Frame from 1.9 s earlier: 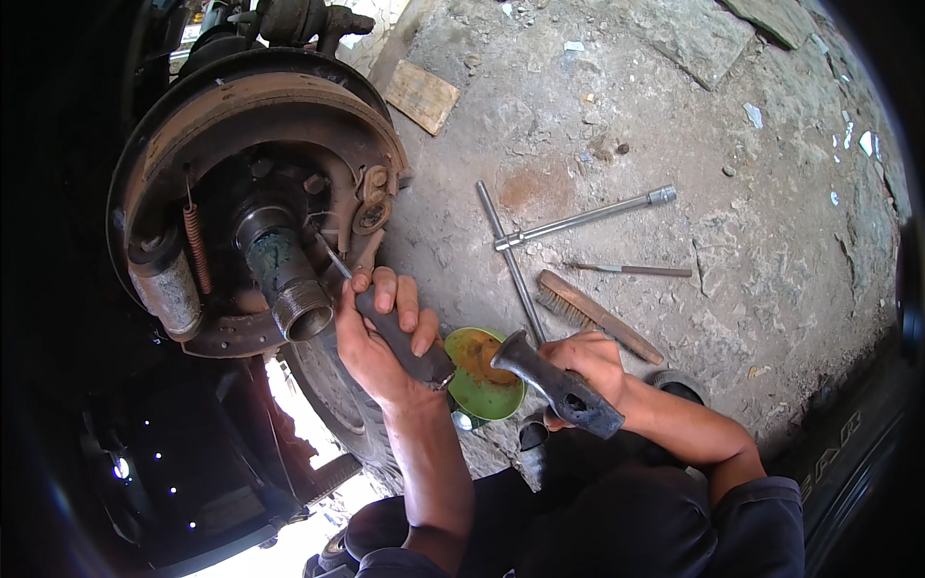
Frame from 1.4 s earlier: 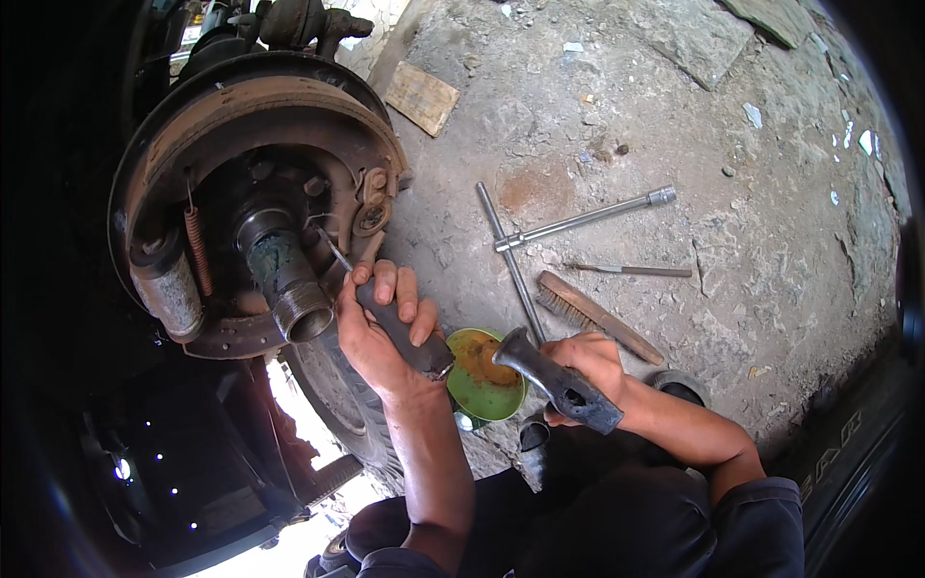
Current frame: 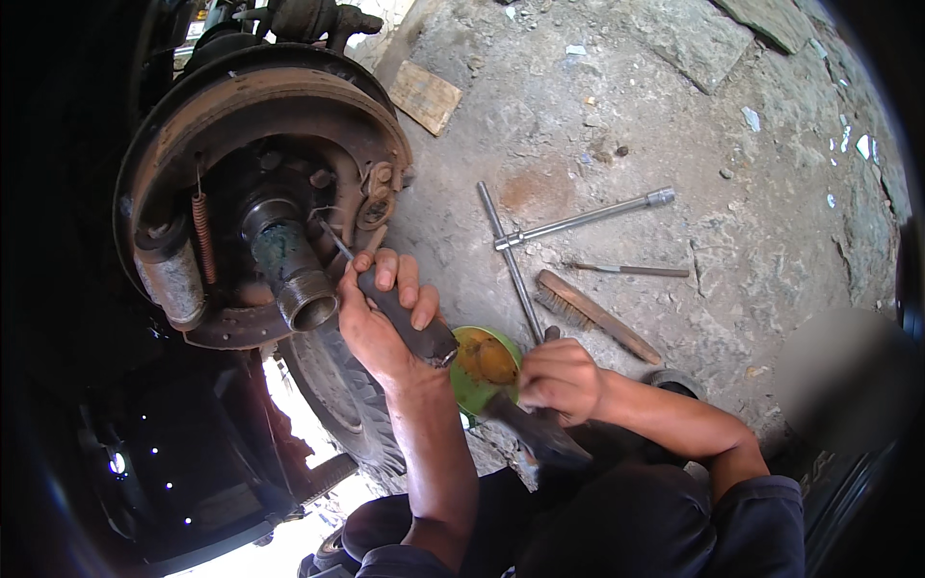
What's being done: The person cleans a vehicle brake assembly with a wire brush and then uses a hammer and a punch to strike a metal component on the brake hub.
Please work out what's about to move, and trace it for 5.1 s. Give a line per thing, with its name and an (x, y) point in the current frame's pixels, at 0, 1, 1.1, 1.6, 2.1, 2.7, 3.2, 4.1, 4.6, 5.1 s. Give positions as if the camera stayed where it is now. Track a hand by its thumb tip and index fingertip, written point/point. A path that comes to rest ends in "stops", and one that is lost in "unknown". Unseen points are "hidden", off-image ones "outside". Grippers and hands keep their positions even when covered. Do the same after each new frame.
metal claw hammer: (543, 416) (547, 403) (527, 392) (533, 398) (532, 394) (526, 391) (527, 391) (539, 410) (538, 408) (531, 392)
right hand: (526, 398)/(525, 386) (526, 382)/(526, 375) (526, 378)/(524, 373) (530, 375)/(526, 370) (525, 372)/(528, 368) (523, 375)/(518, 372) (509, 378)/(518, 372) (521, 394)/(521, 381) (522, 380)/(521, 373) (504, 399)/(520, 378)

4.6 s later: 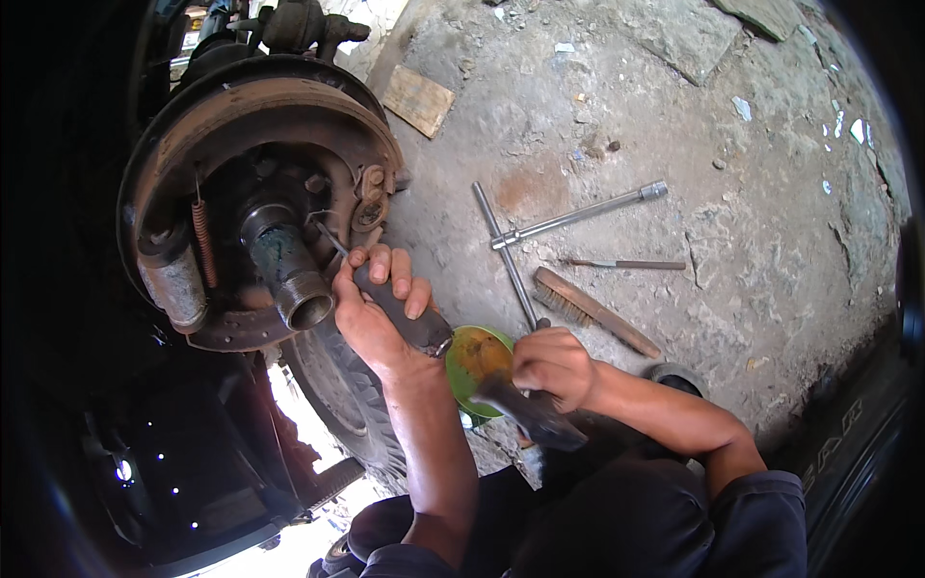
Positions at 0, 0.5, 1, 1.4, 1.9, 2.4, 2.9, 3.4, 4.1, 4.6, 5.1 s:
dark-handled screwdriver (punch): (390, 301) (388, 298) (389, 306) (388, 305) (384, 310) (383, 304) (457, 287) (481, 272) (430, 248) (425, 240) (420, 238)
metal claw hammer: (535, 405) (527, 388) (520, 376) (517, 378) (514, 405) (516, 386) (573, 328) (582, 304) (524, 292) (521, 287) (519, 285)
left hand: (339, 261)/(353, 258) (344, 261)/(358, 258) (345, 270)/(363, 268) (346, 268)/(365, 267) (337, 267)/(351, 263) (338, 264)/(353, 261) (405, 262)/(433, 249) (422, 259)/(461, 225) (396, 240)/(403, 203) stops
right hand: (519, 377)/(517, 370) (501, 396)/(516, 374) (497, 390)/(514, 373) (501, 387)/(514, 373) (511, 385)/(511, 374) (516, 381)/(515, 372) (508, 384)/(540, 324) (526, 340)/(550, 262) (482, 279)/(480, 278) (482, 265)/(476, 273) (478, 271)/(482, 266)

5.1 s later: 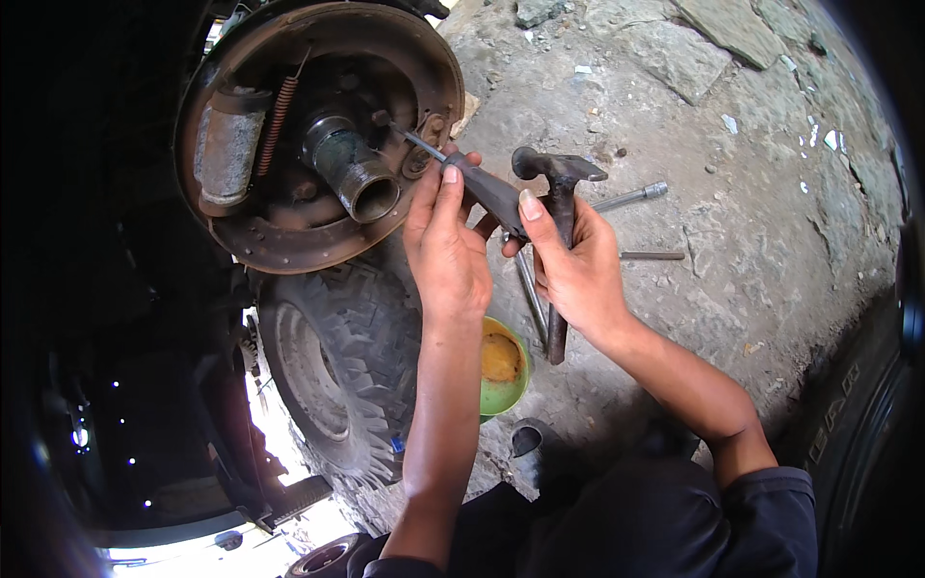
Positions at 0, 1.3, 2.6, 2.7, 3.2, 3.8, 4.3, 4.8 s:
dark-handled screwdriver (punch): (473, 178) (470, 171) (498, 147) (501, 143) (499, 145) (486, 145) (480, 140) (476, 139)
metal claw hammer: (561, 221) (562, 213) (658, 266) (607, 246) (613, 232) (643, 274) (639, 276) (634, 275)
left hand: (447, 172)/(453, 151) (450, 183)/(437, 156) (514, 127)/(498, 134) (515, 123)/(498, 130) (512, 123)/(496, 130) (507, 123)/(489, 129) (500, 115)/(480, 127) (499, 112)/(477, 125)
right hand: (533, 195)/(523, 212) (530, 197)/(529, 206) (616, 276)/(594, 258) (605, 286)/(583, 260) (610, 270)/(588, 247) (601, 293)/(580, 263) (590, 295)/(571, 270) (575, 287)/(569, 266)

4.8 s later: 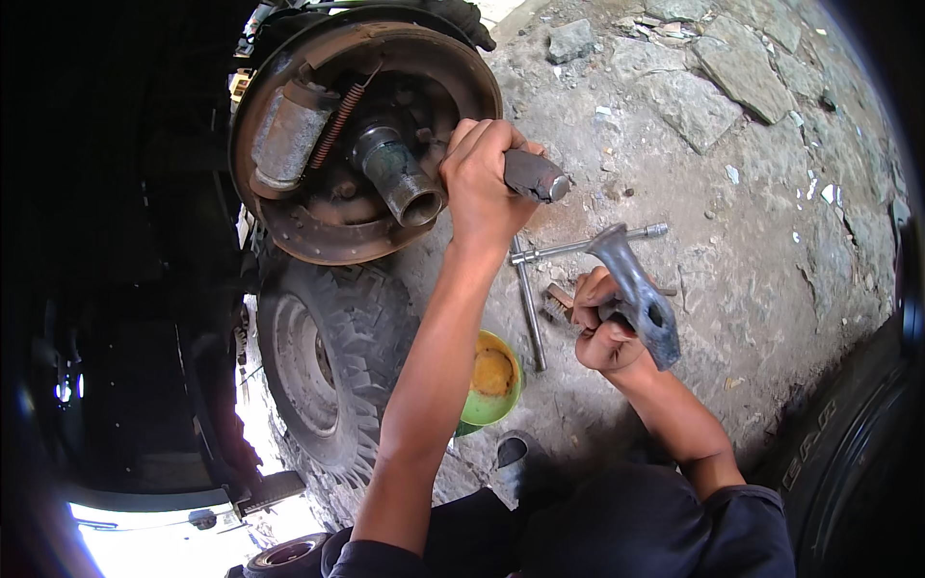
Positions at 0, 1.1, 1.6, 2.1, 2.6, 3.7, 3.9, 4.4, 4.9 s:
dark-handled screwdriver (punch): (509, 168) (496, 159) (501, 171) (507, 178) (511, 177) (500, 183) (507, 183) (514, 219) (581, 348)
metal claw hammer: (632, 301) (602, 246) (634, 253) (604, 261) (611, 257) (605, 275) (600, 266) (609, 284) (667, 286)
left hand: (532, 147)/(512, 156) (521, 137)/(507, 150) (530, 144)/(515, 156) (532, 153)/(518, 162) (531, 150)/(518, 163) (524, 159)/(513, 169) (527, 163)/(517, 172) (528, 184)/(520, 199) (572, 344)/(608, 321)
right hand: (580, 306)/(576, 288) (576, 273)/(577, 263) (612, 283)/(599, 276) (590, 296)/(588, 290) (587, 284)/(582, 282) (581, 301)/(579, 288) (577, 297)/(576, 287) (584, 310)/(579, 302) (659, 270)/(648, 284)

